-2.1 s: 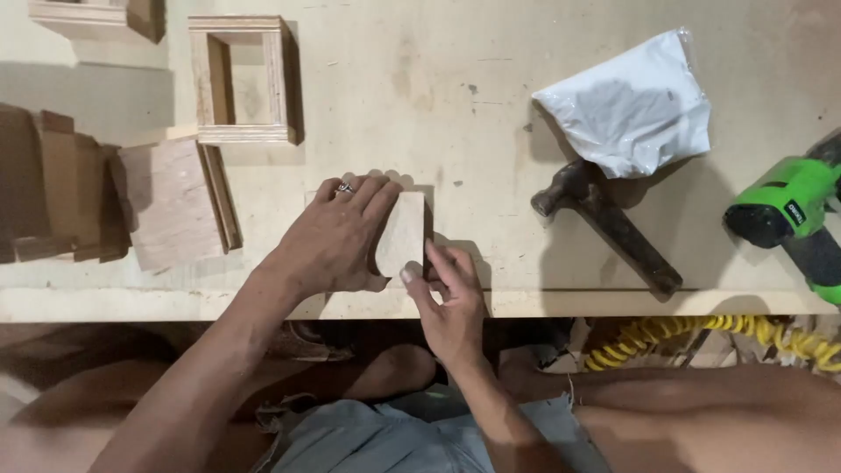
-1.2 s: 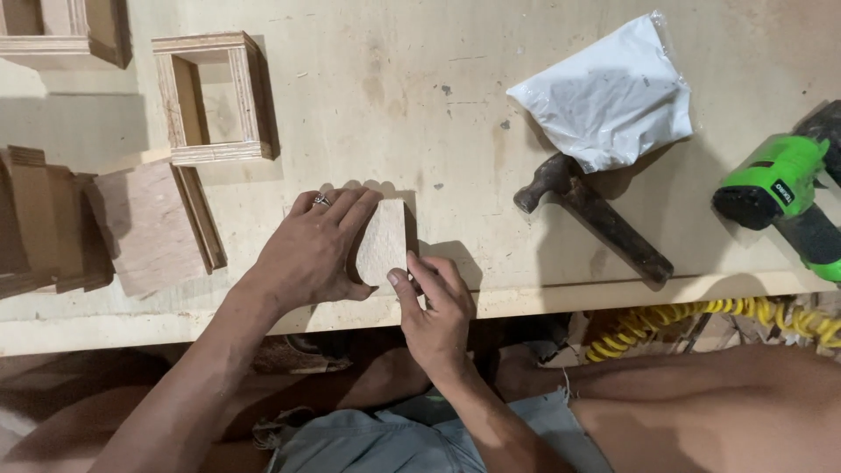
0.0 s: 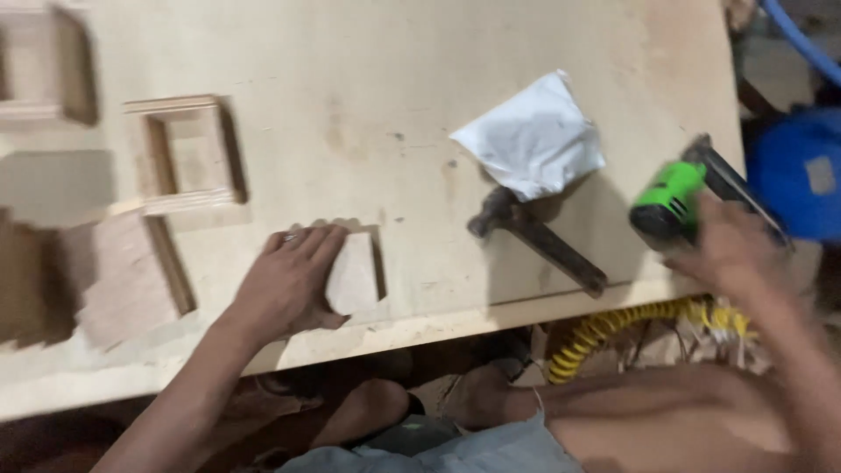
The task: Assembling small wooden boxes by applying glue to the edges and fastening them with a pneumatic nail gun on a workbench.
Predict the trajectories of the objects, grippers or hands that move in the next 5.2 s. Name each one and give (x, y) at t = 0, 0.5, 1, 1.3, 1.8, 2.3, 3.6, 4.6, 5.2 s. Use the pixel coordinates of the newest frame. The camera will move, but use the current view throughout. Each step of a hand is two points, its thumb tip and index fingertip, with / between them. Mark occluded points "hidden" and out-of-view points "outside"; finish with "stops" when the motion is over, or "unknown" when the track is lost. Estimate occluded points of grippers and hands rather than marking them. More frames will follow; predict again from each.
small wooden box with plywood base: (342, 272) (336, 271) (333, 275) (326, 275) (326, 278) (333, 273) (334, 256) (331, 258) (320, 260)
green pneumatic nail gun: (683, 206) (730, 189) (376, 250) (356, 235) (361, 242) (342, 326) (538, 234) (419, 270) (350, 240)
left hand: (345, 324)/(343, 230) (349, 321)/(346, 229) (338, 319)/(344, 235) (331, 320)/(340, 235) (331, 321)/(339, 235) (346, 322)/(343, 231) (332, 305)/(361, 216) (341, 308)/(349, 213) (326, 306)/(343, 222)
right hand: (667, 261)/(698, 199) (725, 226)/(752, 242) (440, 272)/(461, 256) (410, 270)/(436, 251) (424, 267)/(454, 258) (431, 331)/(444, 323) (552, 273)/(563, 257) (474, 298)/(479, 276) (400, 269)/(414, 249)

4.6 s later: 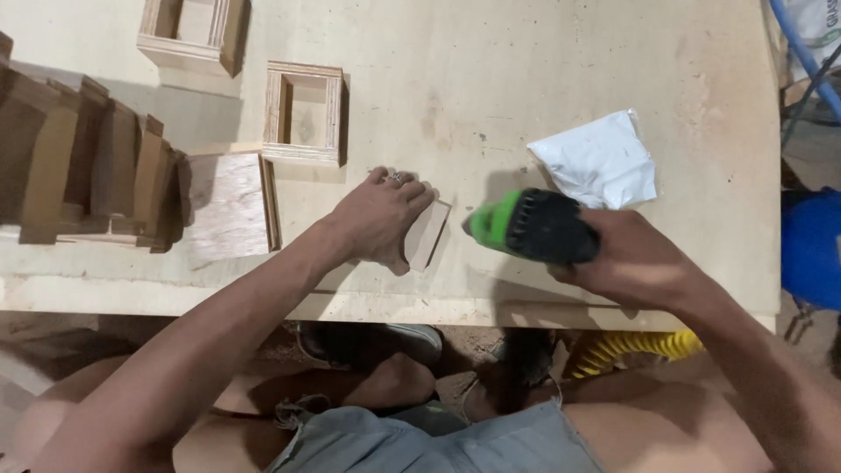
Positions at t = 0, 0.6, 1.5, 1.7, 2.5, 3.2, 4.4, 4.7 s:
small wooden box with plywood base: (410, 230) (399, 230) (396, 232) (387, 233) (412, 252) (409, 252) (407, 259) (434, 229)
green pneumatic nail gun: (532, 227) (485, 195) (460, 239) (487, 223) (501, 215) (495, 207) (507, 294) (518, 272)
left hand: (409, 276)/(434, 194) (398, 271)/(425, 201) (401, 274)/(425, 202) (414, 278)/(403, 205) (400, 206)/(378, 216) (400, 202)/(377, 216) (404, 207)/(380, 173) (399, 216)/(381, 232)
right hand: (554, 273)/(557, 258) (492, 239)/(499, 227) (484, 283)/(492, 278) (503, 270)/(519, 260) (520, 260)/(534, 247) (511, 249)/(531, 235) (534, 341)/(550, 326) (532, 319)/(558, 323)

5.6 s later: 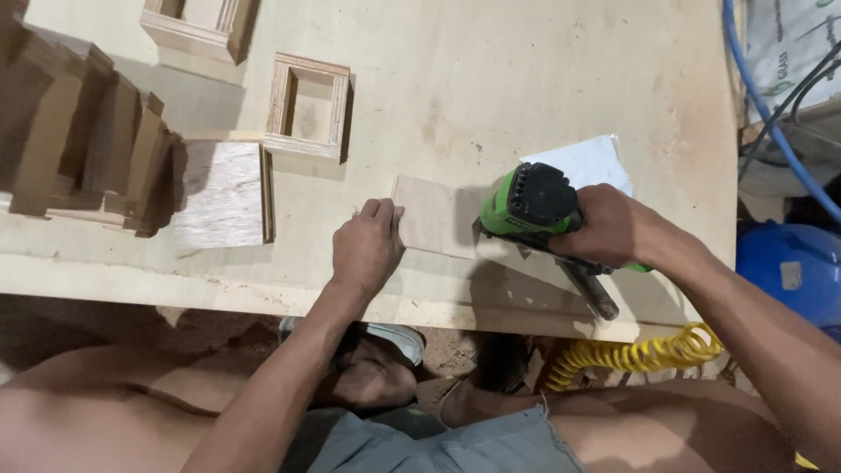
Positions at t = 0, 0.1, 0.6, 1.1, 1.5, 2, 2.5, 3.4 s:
small wooden box with plywood base: (436, 217) (437, 217) (438, 219) (446, 231) (443, 231) (445, 233) (443, 231) (453, 242)
green pneumatic nail gun: (532, 205) (531, 209) (540, 205) (553, 204) (544, 201) (531, 232) (520, 253) (568, 259)
left hand: (400, 210)/(389, 223) (399, 211)/(388, 223) (404, 209)/(413, 180) (424, 247)/(400, 239) (425, 249)/(402, 242) (426, 251)/(404, 243) (424, 252)/(403, 243) (437, 258)/(408, 226)
right hand: (542, 248)/(561, 239) (545, 250)/(563, 244) (554, 258)/(568, 249) (554, 253)/(574, 252) (555, 253)/(572, 253) (536, 280)/(550, 269) (528, 313)/(552, 305) (549, 308)/(563, 298)

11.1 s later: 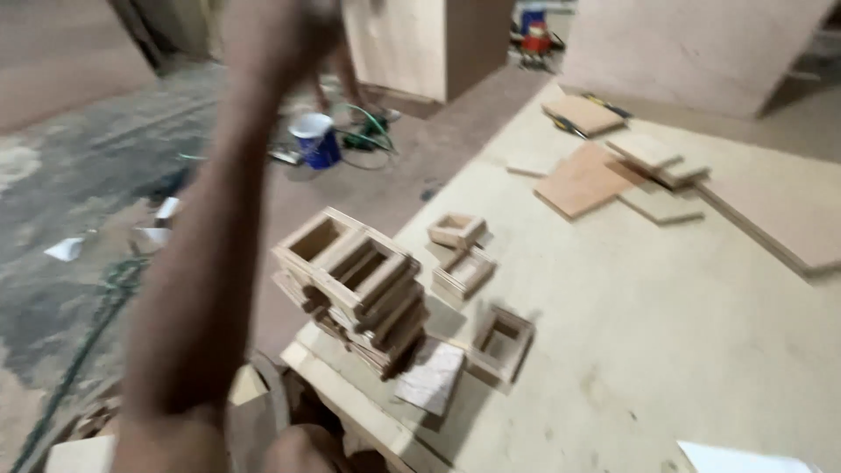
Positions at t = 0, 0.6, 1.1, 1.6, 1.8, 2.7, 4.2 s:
white plastic glue bag: (742, 461) (742, 461) (742, 461) (742, 461) (742, 461) outside outside
open plywood box frame: (501, 344) (501, 344) (501, 344) (501, 344) (501, 344) (501, 344) (542, 366)
thin square plywood panel: (430, 376) (430, 376) (430, 376) (430, 376) (430, 376) (435, 380) (419, 399)
left hand: (375, 20)/outside (359, 279)/(362, 262) (459, 394)/(409, 359) (456, 372)/(432, 344) (417, 312)/(420, 304) (452, 381)/(433, 348) (525, 354)/(502, 329)
right hand: outside/(688, 445) outside/(772, 449) outside/(725, 450) outside outside outside outside

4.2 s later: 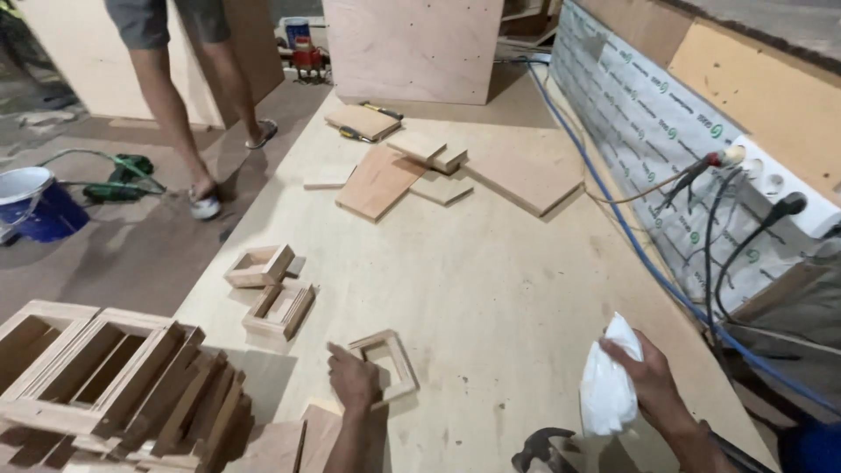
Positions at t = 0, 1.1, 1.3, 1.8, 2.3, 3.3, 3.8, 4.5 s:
white plastic glue bag: (608, 381) outside (522, 468) (554, 469) (552, 472) outside outside outside
open plywood box frame: (384, 368) outside (418, 458) (423, 462) (423, 462) outside outside outside
left hand: (366, 363)/(337, 349) outside/(409, 421) (408, 452)/(376, 414) (408, 451)/(376, 430) (375, 462)/(362, 423) outside/(388, 430) outside outside
right hand: (602, 344)/(603, 341) (473, 451)/(472, 435) (509, 427)/(509, 421) (546, 427)/(543, 420) (542, 426)/(541, 421) outside outside outside

